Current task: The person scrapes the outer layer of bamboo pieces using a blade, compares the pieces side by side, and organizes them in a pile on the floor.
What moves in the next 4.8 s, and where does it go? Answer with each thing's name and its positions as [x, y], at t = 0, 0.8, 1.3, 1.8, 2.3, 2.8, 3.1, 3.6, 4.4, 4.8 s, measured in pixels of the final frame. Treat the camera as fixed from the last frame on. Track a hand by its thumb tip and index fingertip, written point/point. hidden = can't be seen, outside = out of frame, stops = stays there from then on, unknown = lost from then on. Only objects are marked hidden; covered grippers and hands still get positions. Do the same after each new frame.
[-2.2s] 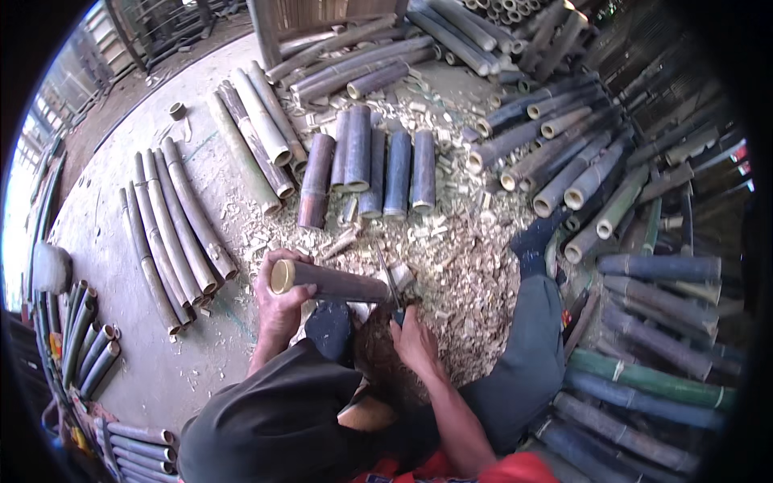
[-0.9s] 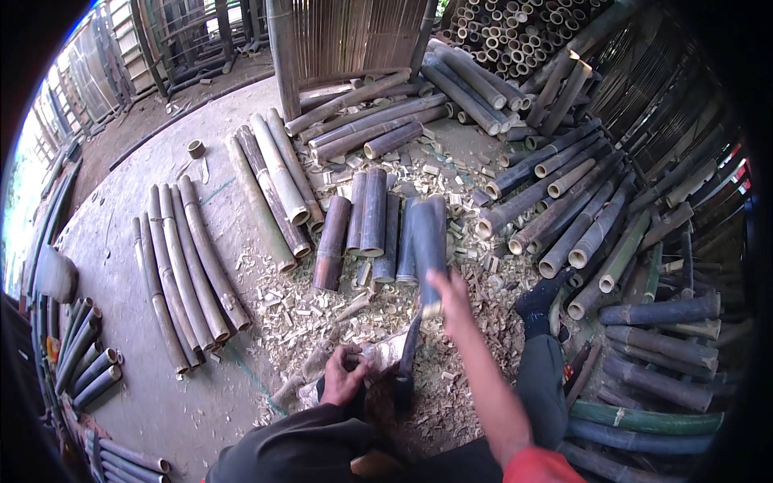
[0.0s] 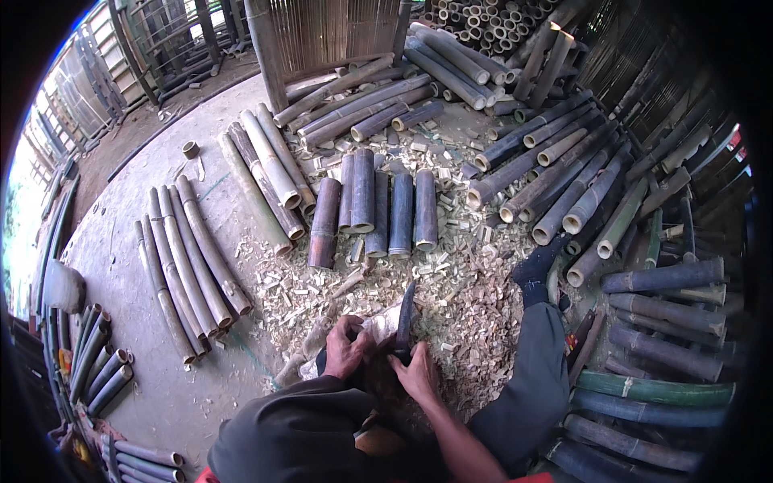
short grey-purple bamboo tube: [347, 192] [347, 192] [347, 192] [347, 192] [347, 192] [347, 192] [347, 192] [350, 188] [349, 227] [352, 218]
short purple bamboo tube: [362, 191] [362, 191] [362, 191] [362, 191] [362, 191] [371, 201] [382, 214] [383, 224] stops
short blue-grey bamboo tube: [378, 215] [378, 215] [378, 215] [403, 207] [402, 202] [402, 210] stops
short blue-brown bamboo tube: [401, 214] [401, 214] [420, 205] [428, 213] stops
short blue-purple bamboo tube: [425, 210] [425, 210] [440, 204] [451, 210] stops
left hand: [365, 333]/[360, 324] [369, 336]/[363, 330] [371, 341]/[364, 332] [371, 340]/[364, 332] [371, 339]/[365, 330] [372, 342]/[366, 333] [371, 339]/[366, 331] [369, 344]/[365, 334] [354, 297]/[339, 285] [362, 260]/[348, 233]
right hand: [391, 359]/[414, 352] [395, 214]/[411, 207] [410, 229]/[419, 210] [408, 228]/[404, 227] [386, 228]/[395, 205] [381, 224]/[378, 221] [394, 250]/[407, 232] [355, 222]/[360, 215] [440, 277]/[444, 271] [396, 379]/[415, 368]

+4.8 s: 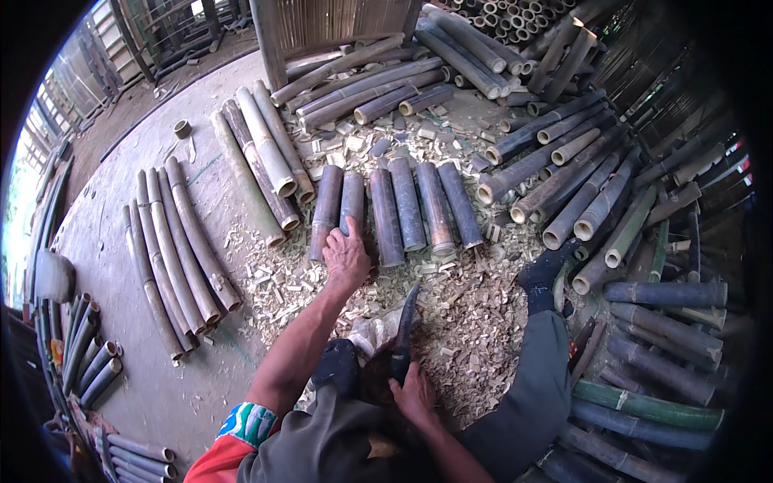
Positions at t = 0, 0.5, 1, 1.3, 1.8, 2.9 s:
short grey-purple bamboo tube: [351, 209] [341, 243] [354, 202] [347, 218] [347, 218] [343, 256]
left hand: [361, 254]/[347, 225] [358, 249]/[351, 249] [363, 231]/[359, 193] [398, 240]/[378, 233] [399, 227]/[390, 229] [353, 243]/[348, 245]

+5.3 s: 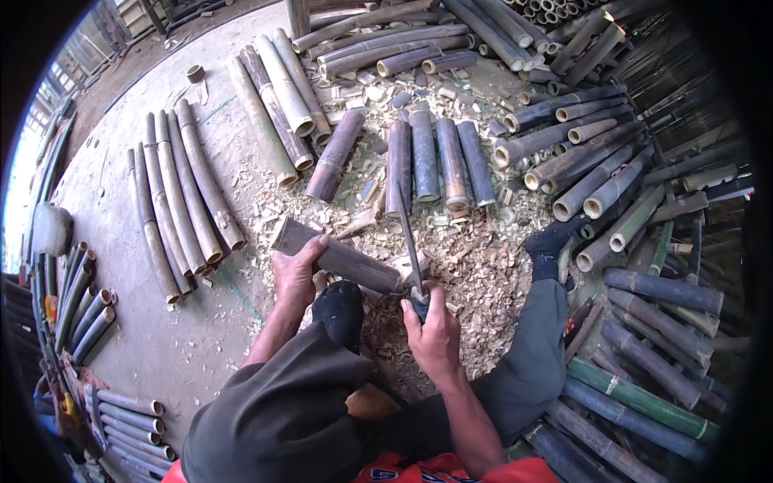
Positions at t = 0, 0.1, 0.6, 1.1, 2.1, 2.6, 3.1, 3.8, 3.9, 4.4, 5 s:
dark-handled machete: [412, 256] [402, 289] [398, 265] [413, 258] [413, 251] [412, 262] [404, 276] [414, 253] [404, 278] [406, 270] [401, 248]
left hand: [323, 238]/[319, 235] [327, 237]/[323, 237] [329, 236]/[323, 231] [328, 245]/[314, 228] [328, 234]/[321, 232] [326, 244]/[320, 230] [324, 231]/[321, 222] [324, 225]/[320, 224] [329, 225]/[323, 223] [328, 228]/[322, 226] [329, 223]/[323, 216]

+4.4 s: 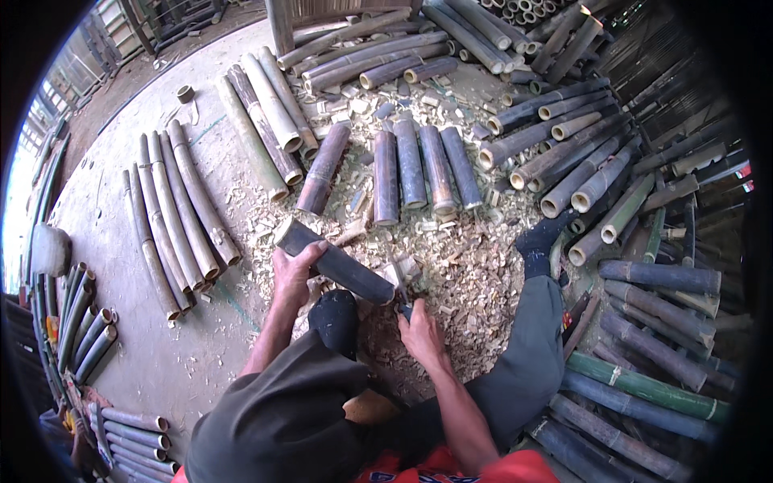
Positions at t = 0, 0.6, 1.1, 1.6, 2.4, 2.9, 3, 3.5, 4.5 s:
dark-handled machete: [399, 280] [391, 258] [409, 263] [392, 276] [396, 276] [395, 275] [398, 261] [408, 284] [406, 277]
left hand: [320, 243]/[314, 242] [320, 238]/[314, 232] [324, 247]/[318, 238] [323, 241]/[316, 237] [326, 254]/[320, 242] [323, 253]/[316, 240] [319, 259]/[311, 240] [316, 284]/[305, 283] [323, 238]/[315, 227]

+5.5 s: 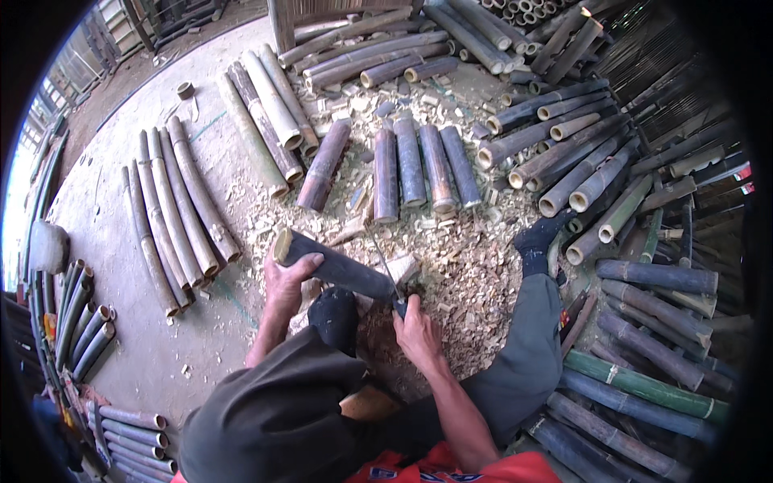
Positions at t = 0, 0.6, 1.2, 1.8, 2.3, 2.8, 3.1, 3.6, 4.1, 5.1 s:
dark-handled machete: [389, 275] [393, 255] [403, 273] [397, 271] [388, 262] [406, 252] [395, 260] [404, 253] [402, 256] [395, 287]
left hand: [317, 257]/[305, 239] [322, 254]/[302, 238] [320, 266]/[305, 240] [316, 253]/[304, 237] [313, 241]/[300, 231] [316, 245]/[300, 231] [316, 249]/[299, 232] [316, 255]/[296, 233] [315, 276]/[298, 240] [323, 274]/[301, 242]

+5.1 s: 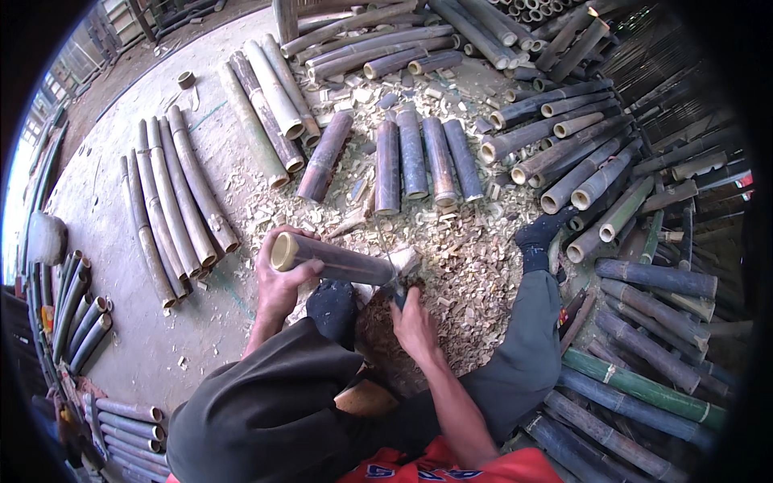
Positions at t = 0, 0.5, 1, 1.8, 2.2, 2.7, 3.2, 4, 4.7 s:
dark-handled machete: [395, 280] [395, 263] [392, 259] [397, 269] [399, 282] [397, 270] [399, 258] [398, 258] [428, 255]
short grey-purple bamboo tube: [333, 260] [340, 259] [337, 258] [339, 261] [339, 262] [338, 263] [333, 260] [346, 272] [345, 269]
left hand: [322, 266]/[301, 232] [329, 268]/[310, 233] [323, 266]/[304, 226] [331, 253]/[302, 237] [326, 252]/[297, 241] [319, 249]/[292, 237] [309, 251]/[285, 233] [334, 277]/[322, 248] [338, 275]/[323, 247]

